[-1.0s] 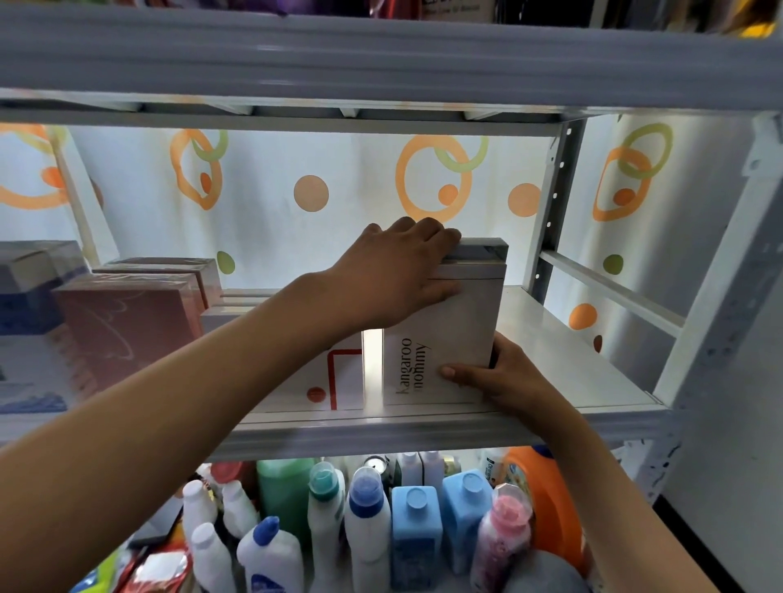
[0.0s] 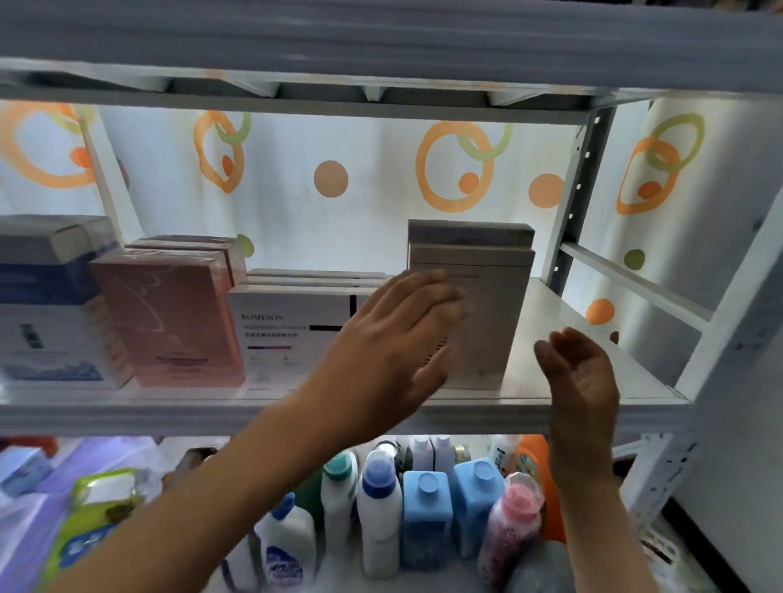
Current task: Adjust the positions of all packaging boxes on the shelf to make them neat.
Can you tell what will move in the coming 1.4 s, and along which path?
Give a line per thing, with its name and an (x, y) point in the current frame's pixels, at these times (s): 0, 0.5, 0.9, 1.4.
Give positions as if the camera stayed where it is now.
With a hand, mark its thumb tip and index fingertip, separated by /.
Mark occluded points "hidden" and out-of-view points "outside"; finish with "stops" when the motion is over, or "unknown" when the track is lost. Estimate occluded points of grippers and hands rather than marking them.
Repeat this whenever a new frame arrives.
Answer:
left hand: (450, 346)/(461, 308) (350, 412)/(360, 385) (319, 419)/(330, 373) (194, 421)/(207, 395)
right hand: (535, 347)/(557, 333) (427, 373)/(420, 366) (345, 381)/(339, 382) (202, 394)/(188, 397)

